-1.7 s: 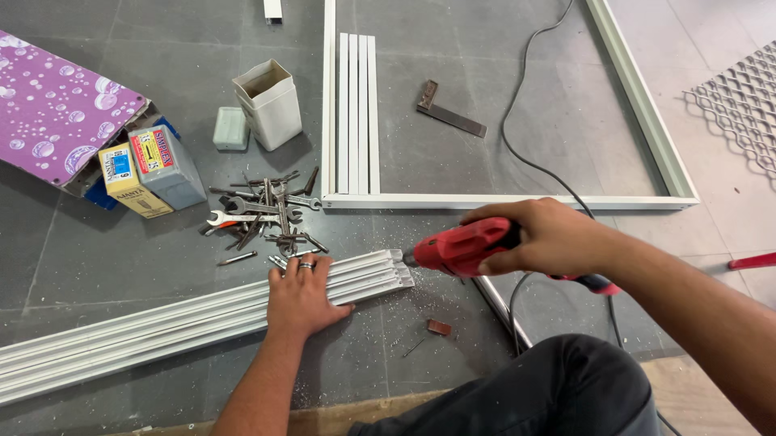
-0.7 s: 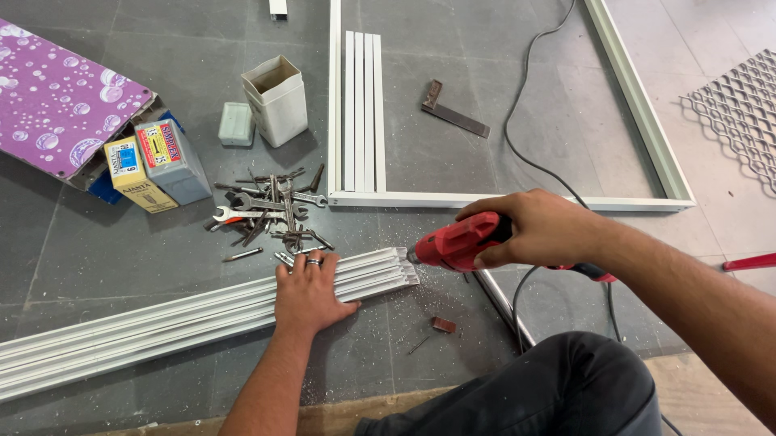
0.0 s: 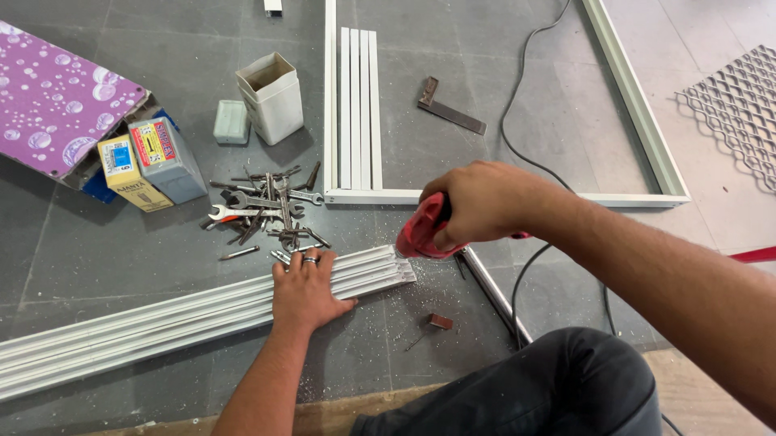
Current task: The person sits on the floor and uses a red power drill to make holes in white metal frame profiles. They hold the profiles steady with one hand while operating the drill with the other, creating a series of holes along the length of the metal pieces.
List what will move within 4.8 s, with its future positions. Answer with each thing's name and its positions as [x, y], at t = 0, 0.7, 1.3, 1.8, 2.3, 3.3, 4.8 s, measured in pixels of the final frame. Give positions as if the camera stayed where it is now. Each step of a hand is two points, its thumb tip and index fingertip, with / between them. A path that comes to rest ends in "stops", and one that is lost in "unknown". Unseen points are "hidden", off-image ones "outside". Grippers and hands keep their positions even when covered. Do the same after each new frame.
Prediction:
red power drill: [434, 226] [425, 236] [429, 236] [419, 239] [419, 241] [418, 249] [483, 239]
right hand: [452, 251]/[436, 209] [432, 263]/[436, 237] [436, 260]/[436, 235] [432, 266]/[435, 243] [431, 263]/[436, 244] [434, 279]/[415, 246] [469, 249]/[467, 227]

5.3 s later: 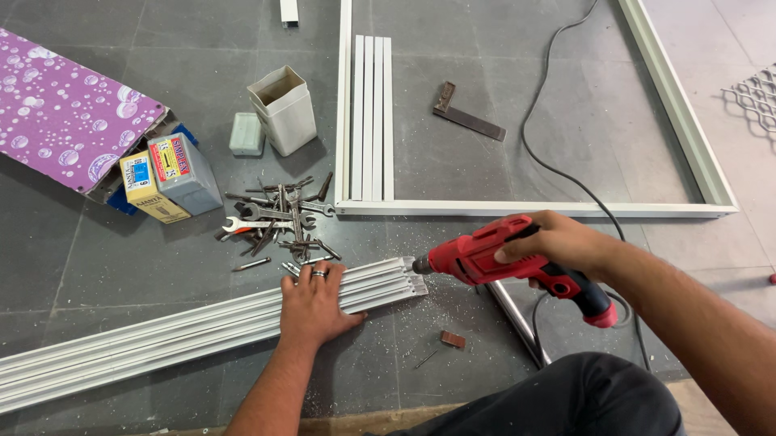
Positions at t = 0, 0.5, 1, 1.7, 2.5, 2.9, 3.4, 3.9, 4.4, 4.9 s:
red power drill: [507, 253] [510, 257] [514, 268] [535, 264] [506, 249] [503, 253] [503, 251] [437, 251] [492, 246] [488, 243]
right hand: [495, 256]/[493, 244] [510, 256]/[501, 242] [523, 257]/[512, 269] [543, 263]/[530, 246] [500, 255]/[495, 226] [493, 264]/[490, 231] [494, 258]/[495, 229] [441, 277]/[442, 248] [481, 259]/[483, 220] [480, 256]/[477, 218]

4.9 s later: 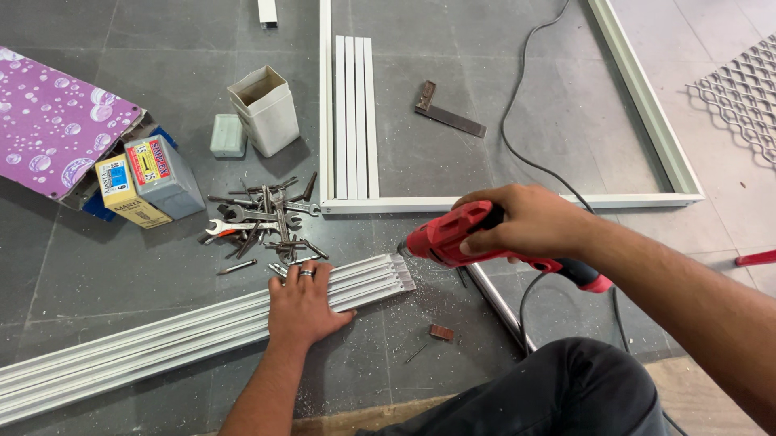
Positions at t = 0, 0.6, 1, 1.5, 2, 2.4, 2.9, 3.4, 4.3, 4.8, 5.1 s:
red power drill: [473, 236] [464, 234] [462, 231] [419, 227] [407, 227] [408, 229] [404, 230] [401, 230] [397, 232] stops
right hand: [466, 249]/[462, 213] [452, 248]/[452, 207] [451, 244]/[447, 210] [424, 239]/[426, 215] [411, 246]/[420, 221] [412, 247]/[424, 218] [416, 242]/[426, 230] [415, 238]/[423, 231] [406, 243]/[420, 234] [406, 249]/[412, 225] [411, 256]/[414, 232]

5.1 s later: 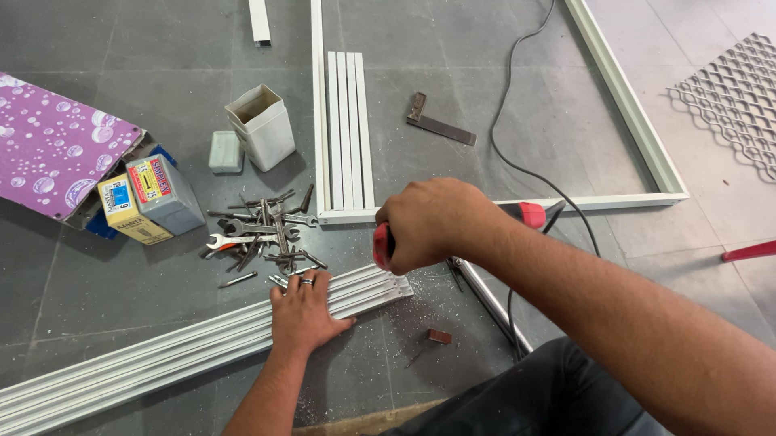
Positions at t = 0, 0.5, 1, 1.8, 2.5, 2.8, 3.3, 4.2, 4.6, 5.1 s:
red power drill: [388, 243] [392, 242] [393, 239] [456, 229] [474, 236] [482, 244] [495, 258] [579, 307] [575, 295] [578, 291]
bundle of long white metal profiles: [206, 345] [206, 342] [202, 344] [199, 343] [198, 341] [199, 339] [200, 340] [223, 338] [199, 348] [155, 366]
left hand: [352, 326]/[324, 279] [351, 326]/[323, 277] [351, 325]/[320, 278] [350, 325]/[319, 277] [348, 327]/[319, 278] [346, 327]/[321, 276] [347, 329]/[321, 280] [350, 328]/[320, 277] [345, 344]/[316, 269] [180, 398]/[156, 308]
right hand: [404, 265]/[407, 241] [412, 260]/[406, 243] [413, 260]/[408, 244] [453, 244]/[440, 212] [474, 239]/[465, 228] [486, 237]/[479, 240] [510, 245]/[503, 266] [608, 292]/[576, 308] [601, 291]/[606, 307] [357, 330]/[349, 269]

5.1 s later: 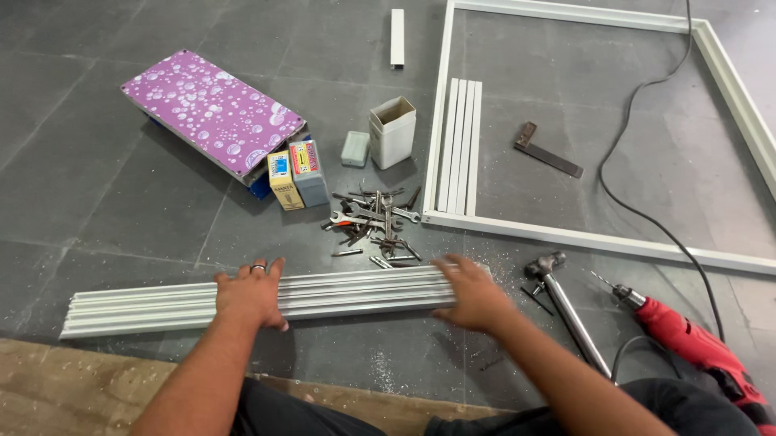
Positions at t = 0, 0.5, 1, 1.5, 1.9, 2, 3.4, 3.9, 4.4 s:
bundle of long white metal profiles: [273, 300] [256, 295] [272, 306] [266, 303] [269, 298] stops
left hand: [283, 334]/[278, 258] [300, 327]/[308, 271] [309, 325]/[326, 286] [312, 310]/[329, 306] [316, 328]/[323, 279] [315, 322]/[324, 277] [323, 268]/[311, 247] [322, 266]/[311, 246] [328, 279]/[318, 260]
right hand: [435, 316]/[436, 260] [406, 316]/[398, 267] [422, 305]/[395, 282] [413, 300]/[395, 274] [414, 321]/[396, 273] [404, 324]/[395, 275] [412, 212]/[407, 202] [409, 255]/[416, 245] [407, 262]/[410, 261]

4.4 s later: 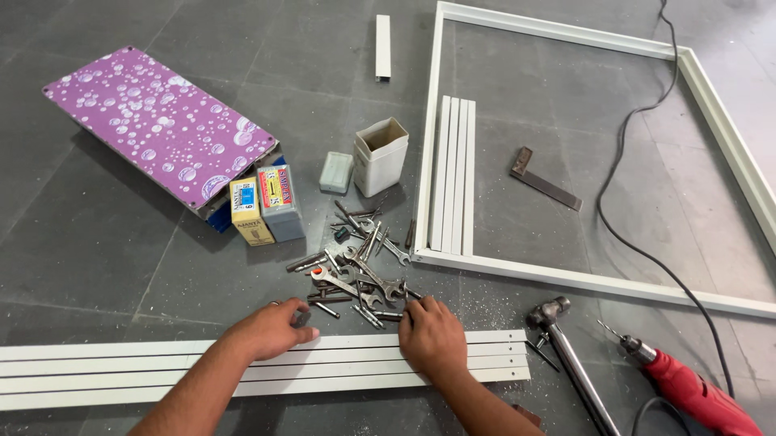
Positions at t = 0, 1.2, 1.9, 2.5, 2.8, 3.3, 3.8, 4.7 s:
bundle of long white metal profiles: [249, 368] [249, 368] [249, 368] [249, 368] [268, 372] [295, 368] stops
open white plastic container: [381, 156] [387, 155] [399, 172] [380, 175] stops
small black drill bit: [542, 356] [542, 356] [542, 356] [542, 356] [542, 356] [530, 347] [530, 348] [531, 372]
left hand: [315, 334]/[303, 307] [312, 306]/[293, 270] [304, 302]/[277, 259] [328, 321]/[299, 271] [361, 381]/[340, 305] [343, 387]/[348, 324] [344, 388]/[343, 335] [346, 388]/[346, 331]
right hand: [405, 316]/[409, 313] [368, 178]/[423, 126] [378, 196]/[435, 163] [460, 214]/[460, 204] [546, 321]/[532, 312] [509, 336]/[498, 325] [514, 338]/[502, 333] [511, 354]/[509, 351]

